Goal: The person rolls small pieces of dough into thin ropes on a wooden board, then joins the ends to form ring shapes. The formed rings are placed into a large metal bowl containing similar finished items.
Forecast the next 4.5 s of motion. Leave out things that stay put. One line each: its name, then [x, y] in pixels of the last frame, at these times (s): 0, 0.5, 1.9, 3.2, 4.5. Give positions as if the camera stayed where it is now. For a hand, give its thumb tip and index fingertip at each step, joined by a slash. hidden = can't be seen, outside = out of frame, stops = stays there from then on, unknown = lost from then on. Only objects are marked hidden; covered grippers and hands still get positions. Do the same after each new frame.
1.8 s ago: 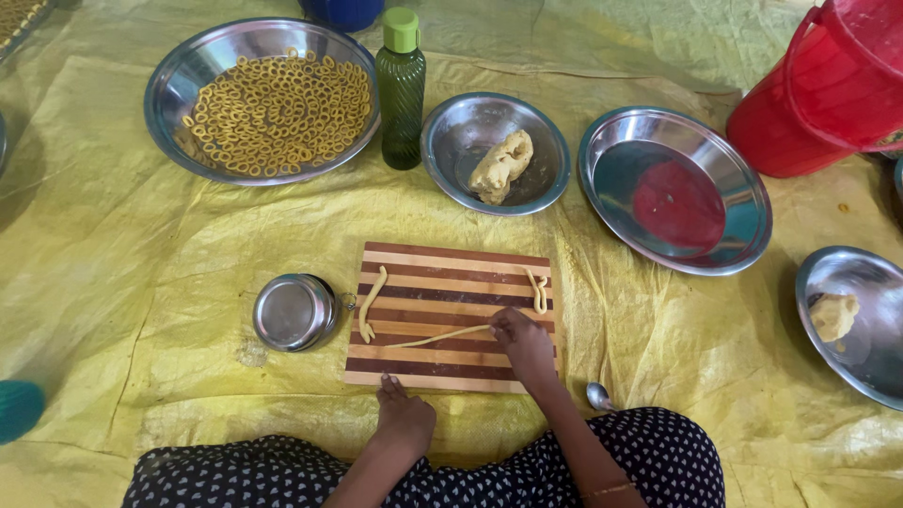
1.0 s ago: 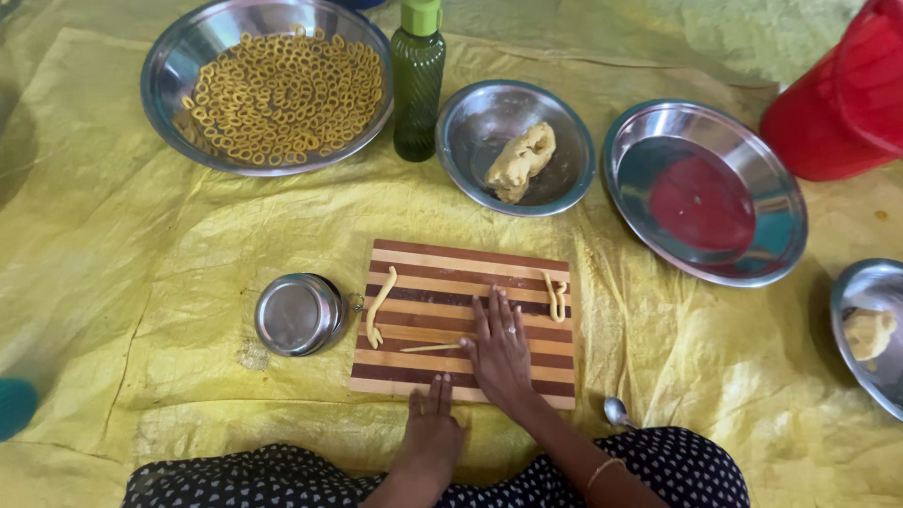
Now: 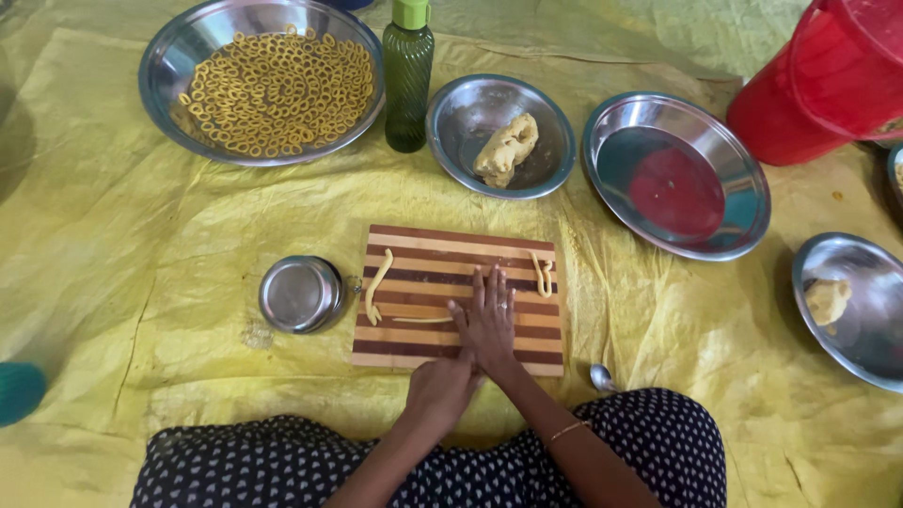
thin dough rope: [435, 320] [441, 343] [467, 320] [434, 314] [462, 342]
left hand: [478, 387]/[464, 370] [545, 419]/[570, 412] [428, 402]/[415, 362] [423, 407]/[409, 354] [416, 368]/[429, 324]
right hand: [451, 300]/[481, 265] [454, 199]/[494, 152] [407, 280]/[434, 249] [457, 293]/[474, 257] [491, 344]/[491, 330]

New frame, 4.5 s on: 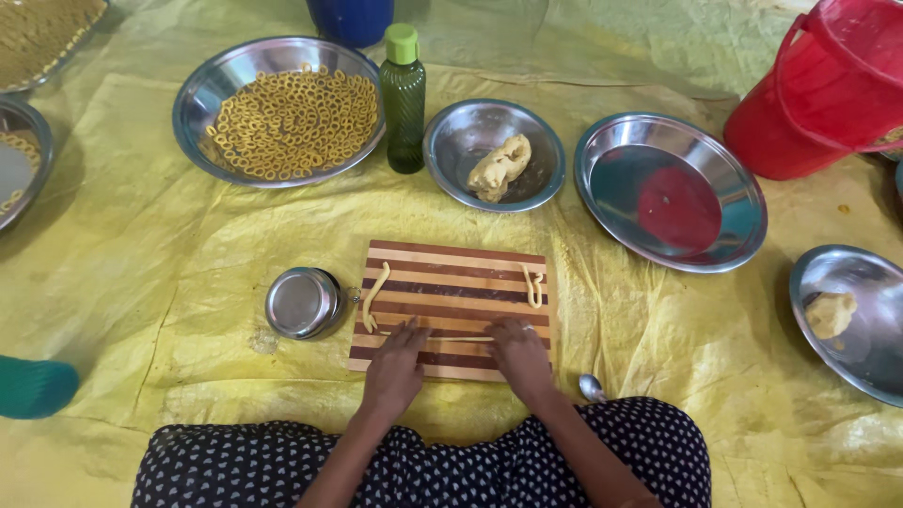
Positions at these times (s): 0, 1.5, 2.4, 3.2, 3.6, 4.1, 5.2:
thin dough rope: [454, 339] [401, 338] stops
short dough strand for a ring: hidden [500, 345] [489, 328] [468, 334] stops
left hand: [414, 365]/[427, 324] [470, 350]/[476, 342] [477, 355]/[481, 356] [461, 340]/[464, 336] [461, 340]/[465, 334] [464, 342]/[467, 335] [466, 347]/[465, 342]
right hand: [489, 347]/[489, 334] [499, 332]/[491, 327] [498, 330]/[492, 320] [480, 344]/[477, 335] [474, 346]/[472, 340] [476, 346]/[478, 335] [482, 352]/[480, 336]

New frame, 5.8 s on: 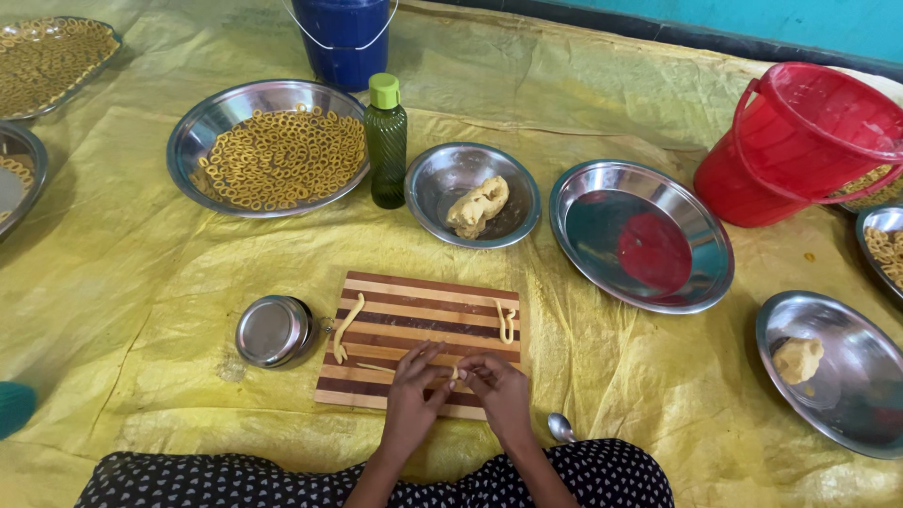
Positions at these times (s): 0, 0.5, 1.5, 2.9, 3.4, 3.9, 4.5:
left hand: [453, 386]/[453, 377] [449, 374]/[453, 379] [439, 363]/[447, 366] [445, 375]/[450, 369] stops

